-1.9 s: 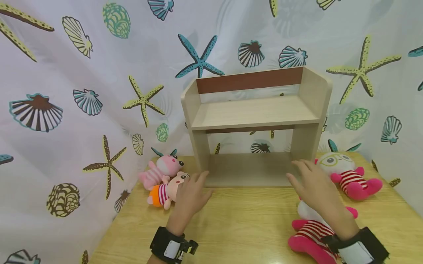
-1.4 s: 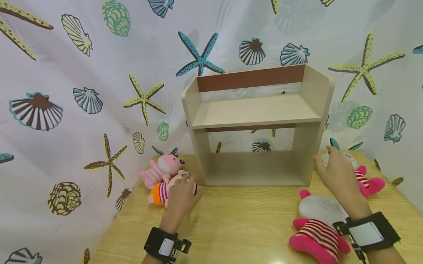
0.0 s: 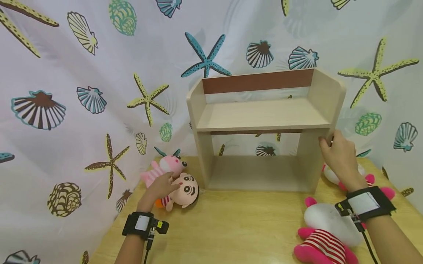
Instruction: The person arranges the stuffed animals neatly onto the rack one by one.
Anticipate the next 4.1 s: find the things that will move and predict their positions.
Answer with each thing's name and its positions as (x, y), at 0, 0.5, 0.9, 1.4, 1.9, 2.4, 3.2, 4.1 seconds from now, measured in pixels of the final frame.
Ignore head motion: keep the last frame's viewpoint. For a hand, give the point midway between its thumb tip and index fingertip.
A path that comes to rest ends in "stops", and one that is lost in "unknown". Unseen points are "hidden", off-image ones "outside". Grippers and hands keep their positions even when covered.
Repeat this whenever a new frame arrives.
cartoon boy plush doll with orange shorts: (178, 193) (179, 200) (185, 202) (188, 202) (214, 182) (225, 171) (228, 158) (230, 154)
left hand: (180, 177) (184, 191) (191, 193) (195, 191) (215, 172) (224, 163) (227, 152) (226, 149)

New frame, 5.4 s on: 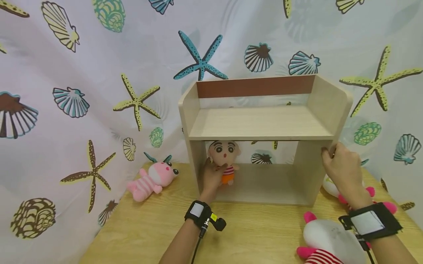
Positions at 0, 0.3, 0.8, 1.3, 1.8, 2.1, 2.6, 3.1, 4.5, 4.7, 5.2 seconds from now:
pink hippo plush toy: (153, 180) (153, 180) (153, 180) (153, 180) (153, 180) (153, 180) (158, 176) (157, 177) (157, 183) (159, 184) (160, 187)
left hand: (220, 158) (221, 160) (222, 167) (215, 175) (204, 180) (193, 178) (163, 168) (155, 171) (160, 188) (159, 190) (158, 184)

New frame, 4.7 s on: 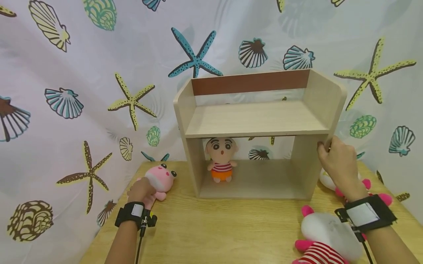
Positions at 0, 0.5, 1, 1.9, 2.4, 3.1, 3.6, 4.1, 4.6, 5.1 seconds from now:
pink hippo plush toy: (157, 183) (157, 186) (157, 185) (169, 178) (186, 182) (219, 187) (231, 181) (247, 177) (257, 171) (267, 168)
left hand: (157, 189) (156, 183) (157, 181) (173, 173) (189, 176) (220, 181) (230, 176) (244, 172) (255, 169) (267, 169)

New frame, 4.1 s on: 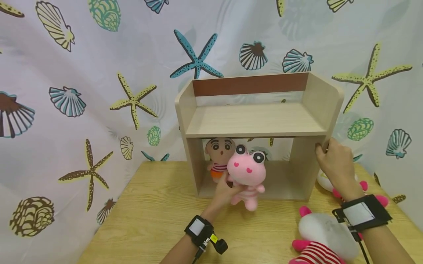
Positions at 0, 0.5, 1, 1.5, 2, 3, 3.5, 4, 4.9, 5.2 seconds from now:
pink hippo plush toy: (247, 177) (256, 171) (265, 168) (269, 166) (271, 163) (272, 159) (272, 159) stops
left hand: (243, 172) (254, 169) (266, 170) (274, 168) (276, 163) (274, 158) (274, 157) (277, 157) (267, 157) (277, 166)

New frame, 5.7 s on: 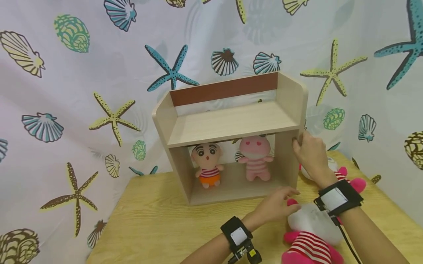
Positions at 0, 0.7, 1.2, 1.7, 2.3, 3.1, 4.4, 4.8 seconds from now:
white and pink panda plush with yellow glasses: (311, 232) (316, 234) (313, 231) (305, 226) (301, 226) (275, 199) (214, 122) (203, 104)
left hand: (295, 195) (311, 218) (319, 229) (302, 224) (287, 221) (261, 198) (210, 130) (198, 115)

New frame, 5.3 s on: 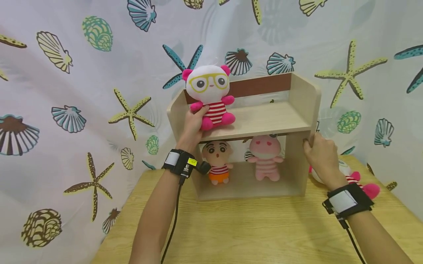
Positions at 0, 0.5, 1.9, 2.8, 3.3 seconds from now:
left hand: (208, 105) (205, 104) (203, 122) (186, 145) (191, 149)

